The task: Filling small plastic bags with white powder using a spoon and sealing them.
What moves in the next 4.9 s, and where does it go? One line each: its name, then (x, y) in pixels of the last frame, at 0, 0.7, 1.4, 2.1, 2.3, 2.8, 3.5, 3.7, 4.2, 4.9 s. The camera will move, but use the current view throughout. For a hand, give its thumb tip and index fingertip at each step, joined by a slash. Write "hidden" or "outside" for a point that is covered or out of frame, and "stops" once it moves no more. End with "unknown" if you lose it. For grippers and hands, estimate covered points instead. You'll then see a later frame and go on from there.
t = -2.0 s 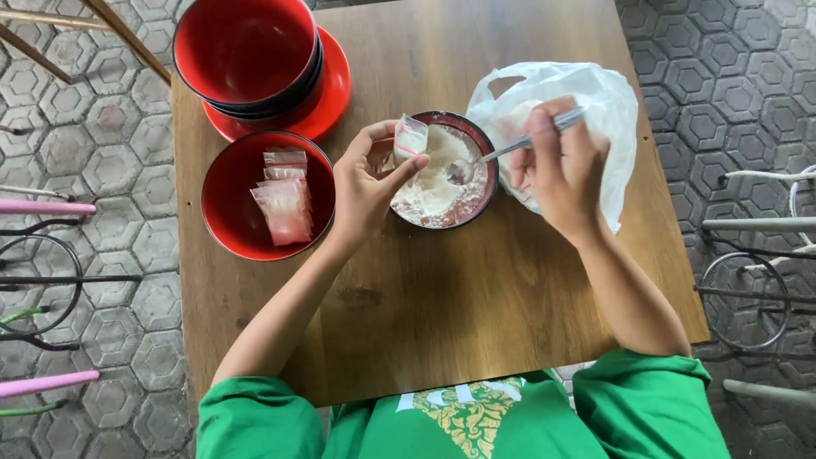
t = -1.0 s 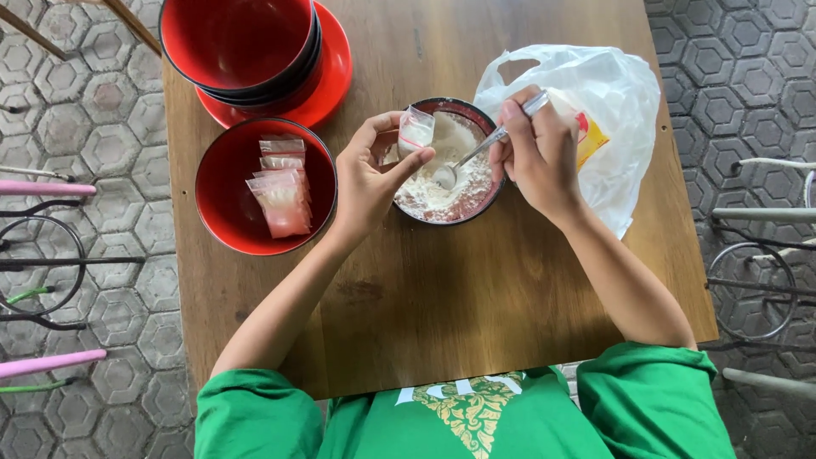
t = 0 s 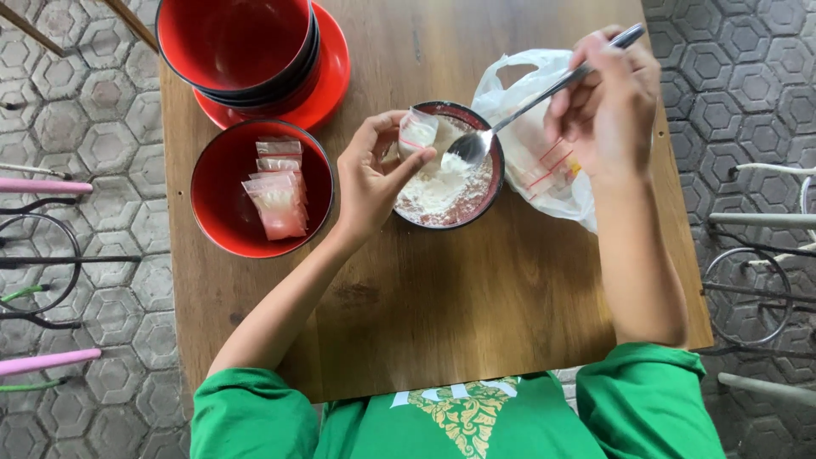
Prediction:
metal spoon: (542, 97) (520, 131) (492, 147) (480, 142) (482, 139) (503, 120) (552, 92) (557, 92) (520, 173) (478, 146)
small zip bag of white powder: (416, 134) (430, 149) (413, 132) (415, 132) (416, 131) (415, 131) (429, 147) (433, 150) (433, 153) (428, 142)
left hand: (431, 153)/(410, 120) (446, 172)/(426, 134) (428, 151)/(406, 117) (430, 152)/(409, 119) (431, 152)/(409, 118) (430, 151)/(410, 118) (443, 166)/(423, 131) (448, 171)/(428, 136) (448, 173)/(428, 136) (443, 164)/(422, 131)
right hand: (586, 42)/(574, 69) (559, 116)/(541, 117) (516, 115)/(508, 130) (497, 105)/(495, 129) (498, 99)/(496, 123) (531, 72)/(526, 95) (617, 41)/(599, 66) (620, 47)/(601, 73) (557, 178)/(546, 171) (499, 114)/(493, 129)

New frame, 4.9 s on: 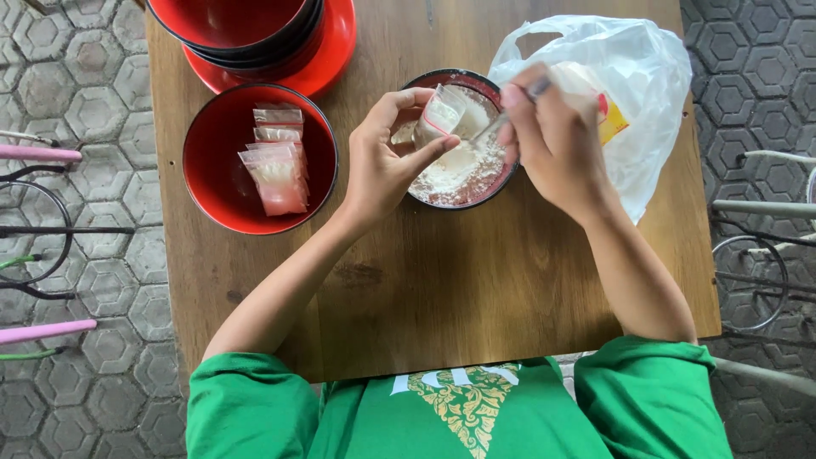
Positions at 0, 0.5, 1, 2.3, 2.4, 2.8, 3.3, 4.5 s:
metal spoon: (495, 122) (520, 105) (517, 126) stops
small zip bag of white powder: (440, 116) (439, 117) (438, 116) (469, 116) (471, 117) (451, 127) (444, 131) (463, 120)
left hand: (457, 140)/(434, 104) (457, 141)/(434, 103) (455, 139)/(433, 104) (445, 146)/(441, 113) (442, 146)/(440, 111) (457, 167)/(454, 117) (462, 163)/(443, 149) (411, 102)/(416, 70)
right hand: (521, 87)/(513, 104) (550, 71)/(573, 50) (531, 117)/(544, 106) (494, 83)/(497, 96) (498, 84)/(501, 96) (476, 104)/(477, 115) (475, 106)/(474, 120) (483, 101)/(485, 120)

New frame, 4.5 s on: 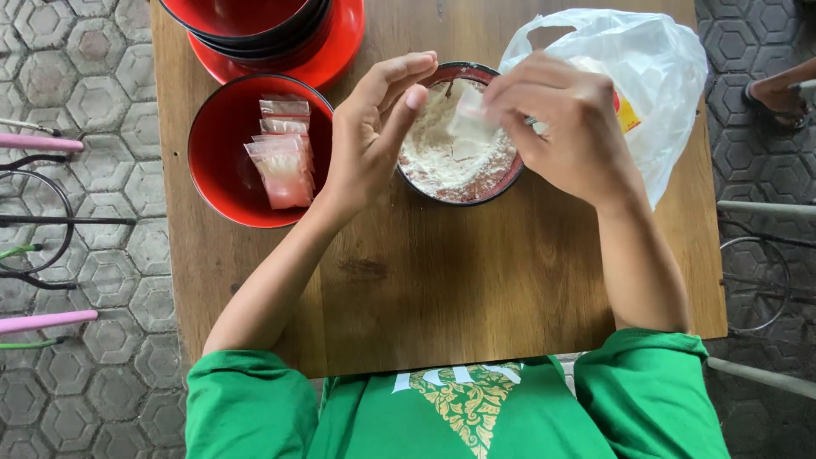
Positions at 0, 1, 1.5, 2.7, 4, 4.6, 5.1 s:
small zip bag of white powder: (473, 115) (460, 128) (451, 139) (451, 132) (443, 140) (454, 138) (461, 127)
left hand: (421, 95)/(427, 63) (448, 126)/(450, 117) (443, 120)/(444, 114) (469, 162)/(470, 144) (455, 130)/(454, 129) (448, 129)/(446, 128) (444, 123)/(449, 114)
right hand: (495, 95)/(497, 115) (472, 106)/(479, 122) (474, 107)/(481, 110) (472, 103)/(480, 116) (462, 114)/(475, 99) (472, 115)/(493, 108) (476, 112)/(497, 97)

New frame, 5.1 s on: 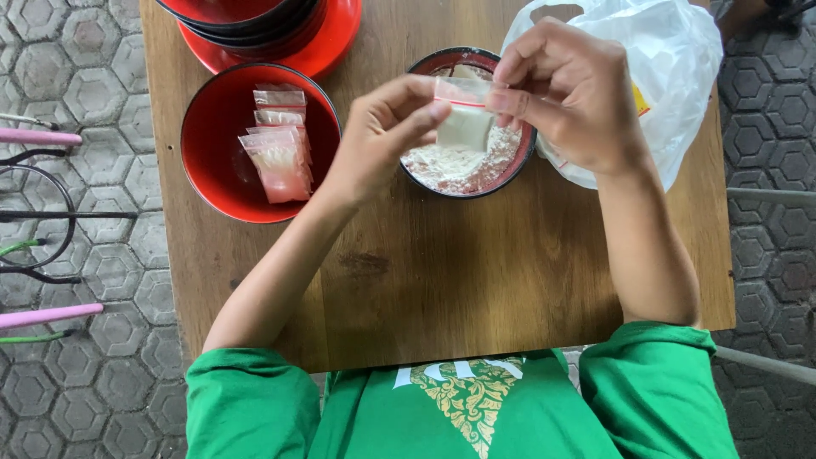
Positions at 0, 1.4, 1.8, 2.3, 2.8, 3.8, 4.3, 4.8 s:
small zip bag of white powder: (464, 115) (464, 118) (449, 93) (420, 57) (308, 110) (294, 64) (307, 69) (325, 66)
bunch of filled zip bags: (279, 149) (279, 149) (279, 149) (279, 149) (279, 149) (299, 144) (309, 146) (319, 144)
left hand: (446, 110)/(452, 101) (471, 140)/(484, 103) (466, 141)/(466, 90) (458, 160)/(409, 54) (259, 100)/(258, 74) (284, 98)/(290, 95) (305, 105)/(315, 96) (320, 111)/(331, 103)
right hand: (480, 98)/(501, 82) (513, 69)/(504, 60) (475, 113)/(462, 99) (417, 81)/(419, 50) (297, 88)/(294, 79) (302, 41)/(301, 37) (311, 44)/(314, 42) (331, 43)/(336, 45)

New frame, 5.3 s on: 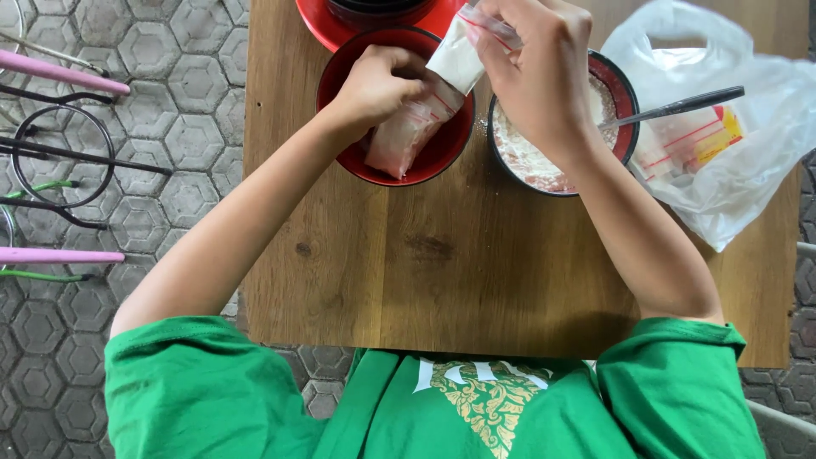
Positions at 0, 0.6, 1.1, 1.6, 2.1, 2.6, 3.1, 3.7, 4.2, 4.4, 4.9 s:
small zip bag of white powder: (464, 50) (457, 44) (429, 69) (416, 79) (408, 73) (419, 61) stops
bunch of filled zip bags: (409, 126) (407, 128) (393, 128) (391, 120) (401, 113) (399, 122) (400, 120) stops
empty small zip bag: hidden hidden hidden hidden hidden hidden hidden hidden hidden (663, 179) (706, 172)
left hand: (425, 92)/(436, 80) (425, 100)/(439, 92) (376, 99)/(412, 91) (406, 108)/(377, 63) (402, 167)/(387, 40) (390, 132)/(379, 95) (364, 126)/(380, 129) (525, 37)/outside (750, 76)/(787, 11) (725, 63)/(749, 12) (712, 83)/(731, 35)
right hand: (476, 26)/(477, 25) (470, 18)/(476, 20) (439, 45)/(448, 58) (424, 82)/(424, 84) (431, 72)/(438, 81) (452, 53)/(430, 46) (546, 48)/(524, 47) (712, 71)/(711, 63) (662, 169)/(676, 166) (668, 164)/(677, 174) (766, 145)/(760, 156)

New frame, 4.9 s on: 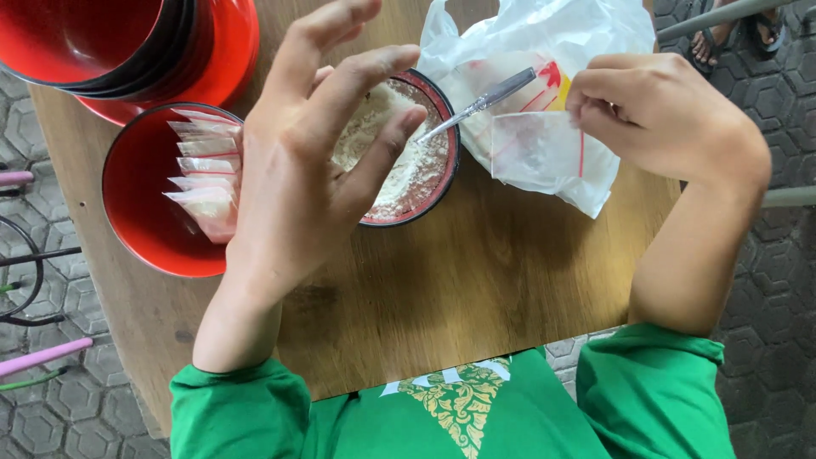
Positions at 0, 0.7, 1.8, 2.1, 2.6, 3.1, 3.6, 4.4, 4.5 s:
empty small zip bag: (542, 145) (396, 137) (383, 135) (378, 140) (367, 130) (363, 109) (373, 121) (376, 117) (368, 119)
left hand: (417, 112)/(412, 57) (396, 134)/(383, 63) (399, 117)/(370, 109) (384, 108)/(371, 146) (365, 118)/(366, 147) (377, 122)/(382, 124) (385, 135)/(376, 128) (378, 138)/(347, 161) (376, 128)/(343, 158)
right hand: (585, 106)/(586, 117) (428, 108)/(412, 91) (383, 98)/(407, 117) (380, 117)/(400, 137) (372, 139)/(385, 150) (371, 143)/(385, 139) (380, 152)/(393, 144) (390, 119)/(400, 124) (375, 124)/(391, 127)

